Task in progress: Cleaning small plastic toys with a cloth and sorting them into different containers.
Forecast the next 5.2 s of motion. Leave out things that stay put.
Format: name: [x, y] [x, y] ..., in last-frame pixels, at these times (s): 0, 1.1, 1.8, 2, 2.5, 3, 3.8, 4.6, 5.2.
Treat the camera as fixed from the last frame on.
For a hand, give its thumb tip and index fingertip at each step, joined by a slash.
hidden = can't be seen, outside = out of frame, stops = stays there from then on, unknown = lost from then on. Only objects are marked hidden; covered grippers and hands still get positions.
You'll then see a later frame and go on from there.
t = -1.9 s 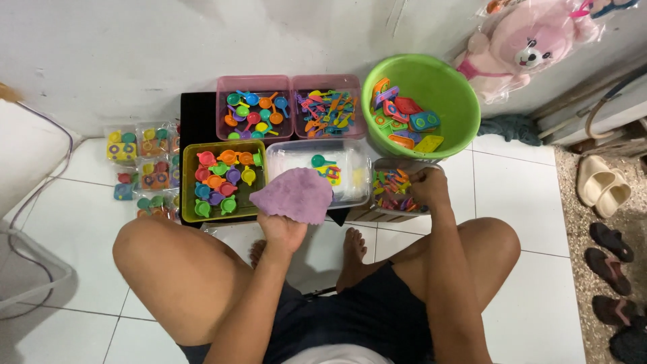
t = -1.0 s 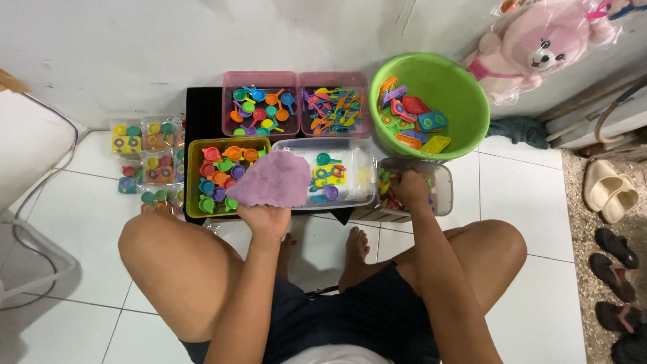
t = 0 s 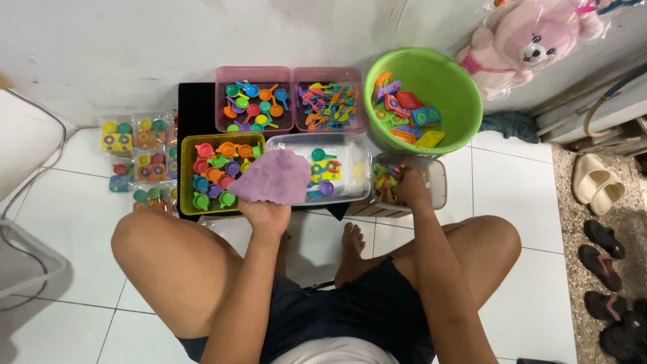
purple cloth: [273, 178] [304, 189] [302, 185] [298, 181] [298, 157] [289, 156] [289, 162] stops
small yellow toy utensils: hidden [318, 192] [315, 187] [312, 181] [311, 156] [300, 161] [300, 168] [307, 168] [311, 160]
left hand: [235, 185]/[254, 171] [286, 182]/[304, 173] [283, 180]/[300, 174] [283, 176]/[298, 171] [283, 145]/[301, 142] [284, 153]/[298, 150] [275, 151]/[295, 150] stops
right hand: [397, 189]/[399, 182] [326, 190]/[327, 179] [317, 198]/[312, 196] [317, 193]/[309, 191] [318, 158]/[313, 155] [304, 164]/[299, 166] [305, 168]/[303, 173] [311, 165]/[305, 167] [317, 163]/[311, 162]

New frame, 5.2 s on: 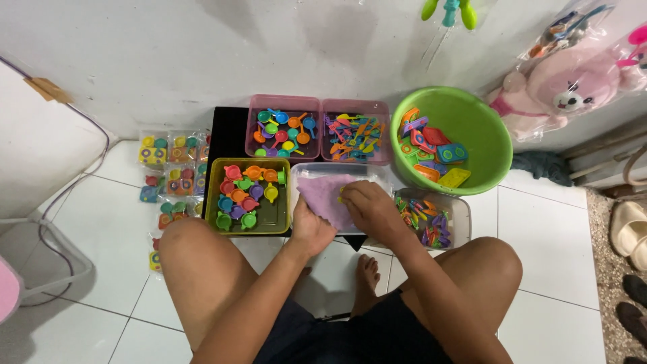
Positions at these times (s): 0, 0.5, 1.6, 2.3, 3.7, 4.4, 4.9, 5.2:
left hand: [306, 182]/[329, 181] [305, 183]/[327, 179] [302, 180]/[328, 178] [310, 183]/[335, 185] [315, 186]/[337, 179] [321, 185]/[343, 183] stops
right hand: [347, 198]/[341, 196] [344, 197]/[344, 198] [345, 198]/[344, 198] [342, 201]/[343, 202] [346, 201]/[343, 205] [344, 202]/[341, 206] [360, 192]/[356, 197] [358, 197]/[354, 203]

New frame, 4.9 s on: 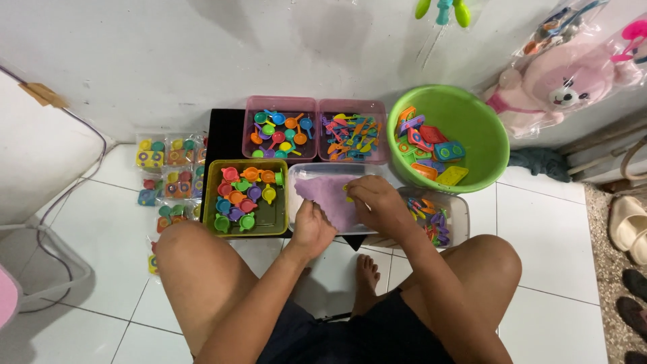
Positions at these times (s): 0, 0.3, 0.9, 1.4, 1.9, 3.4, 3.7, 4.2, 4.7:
small yellow toy utensils: [348, 192] [344, 198] [339, 206] [338, 206] [344, 196] [342, 200] [333, 211] [334, 208] [345, 200]
left hand: [313, 188]/[336, 187] [315, 186]/[338, 187] [315, 189]/[338, 190] [312, 191]/[334, 188] [316, 193]/[339, 198] [303, 188]/[331, 191] [303, 184]/[332, 187] stops
right hand: [354, 192]/[349, 197] [352, 197]/[348, 203] [345, 202]/[341, 207] [343, 203]/[340, 208] [351, 193]/[347, 197] [346, 200]/[345, 204] [334, 208]/[335, 212] [338, 206]/[337, 210] [350, 200]/[349, 205]

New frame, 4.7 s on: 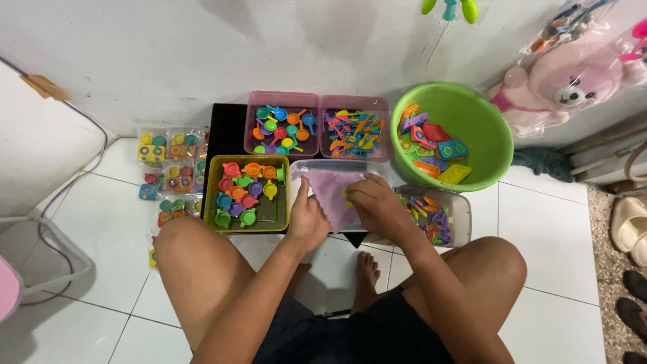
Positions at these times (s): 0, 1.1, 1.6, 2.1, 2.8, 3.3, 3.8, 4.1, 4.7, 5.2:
small yellow toy utensils: [347, 197] [336, 205] [338, 199] [343, 196] [336, 203] [343, 195] [342, 197] [335, 198] [336, 198] [332, 208]
left hand: [303, 179]/[331, 186] [311, 174]/[344, 177] [312, 173]/[339, 180] [310, 184]/[339, 178] [310, 173]/[337, 176] [309, 169]/[333, 178] [304, 169]/[323, 181] [303, 160]/[322, 180] [304, 167]/[322, 184] [305, 169]/[322, 180]
right hand: [352, 198]/[351, 202] [338, 202]/[336, 206] [342, 195]/[339, 197] [347, 192]/[344, 194] [341, 201]/[337, 204] [348, 195]/[342, 198] [345, 193]/[342, 198] [340, 195]/[338, 201] [340, 193]/[338, 200] [334, 203]/[333, 207]

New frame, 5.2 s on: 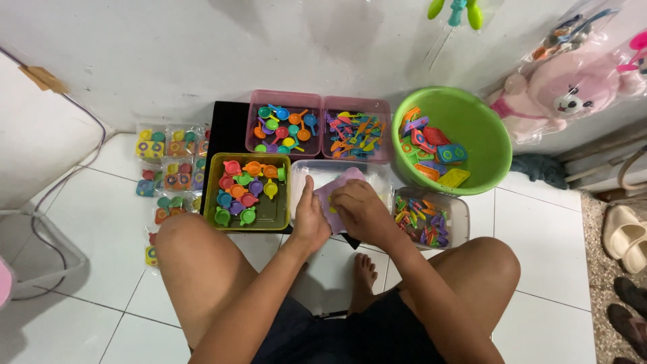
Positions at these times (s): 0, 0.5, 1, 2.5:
purple cloth: [330, 195] [331, 197] [331, 193] [310, 180]
small yellow toy utensils: [333, 208] [339, 204] [343, 197] [349, 202]
left hand: [307, 168]/[323, 180] [304, 169]/[326, 179] [300, 170]/[334, 173] [297, 170]/[289, 186]
right hand: [335, 203]/[334, 207] [344, 201]/[342, 204] [347, 197]/[345, 200] [351, 173]/[351, 165]

